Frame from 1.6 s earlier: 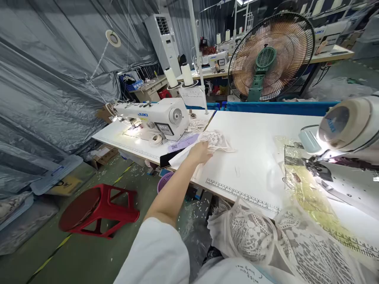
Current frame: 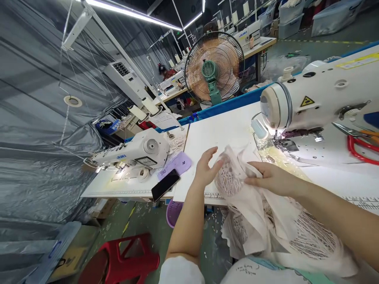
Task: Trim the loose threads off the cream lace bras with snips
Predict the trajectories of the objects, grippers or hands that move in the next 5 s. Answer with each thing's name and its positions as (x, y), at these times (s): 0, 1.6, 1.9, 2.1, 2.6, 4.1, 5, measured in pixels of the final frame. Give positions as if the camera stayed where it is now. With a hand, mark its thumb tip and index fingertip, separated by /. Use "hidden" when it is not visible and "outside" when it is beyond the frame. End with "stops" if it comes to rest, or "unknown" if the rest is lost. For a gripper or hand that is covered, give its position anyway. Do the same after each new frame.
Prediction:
cream lace bra: (242, 183) (235, 223) (243, 213) (251, 208) (257, 202) (223, 167) (234, 174)
left hand: (223, 162)/(221, 153) (215, 230)/(217, 223) (233, 217)/(232, 198) (250, 210)/(245, 202) (255, 207)/(249, 201) (199, 168)/(202, 168) (243, 222)/(230, 201)

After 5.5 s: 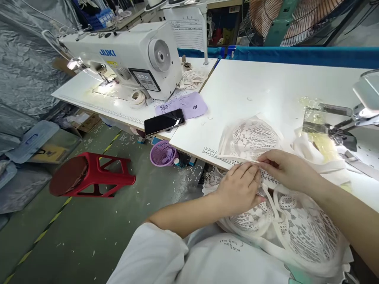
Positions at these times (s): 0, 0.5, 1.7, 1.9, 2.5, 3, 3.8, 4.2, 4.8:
cream lace bra: (264, 142) (270, 139) (289, 146) (290, 146) (291, 146) (290, 146) (285, 148) (287, 147) (293, 147)
left hand: (270, 203)/(260, 172) (262, 189)/(255, 173) (268, 177)/(271, 170) (267, 177)/(272, 170) (267, 176)/(272, 171) (268, 176)/(273, 172) (242, 153)/(244, 158) (245, 159)/(249, 153) (255, 149)/(257, 140)
right hand: (261, 161)/(259, 166) (263, 160)/(257, 161) (300, 175)/(287, 175) (300, 175)/(288, 175) (295, 177)/(284, 175) (291, 177)/(274, 174) (294, 184)/(274, 177) stops

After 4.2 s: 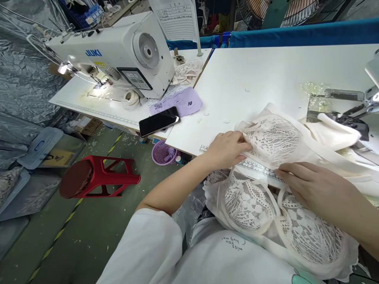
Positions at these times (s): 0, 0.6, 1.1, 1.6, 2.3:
left hand: (244, 157)/(248, 150) (253, 146)/(255, 136) (252, 146)/(255, 139) (234, 136)/(239, 140) (225, 163)/(234, 159)

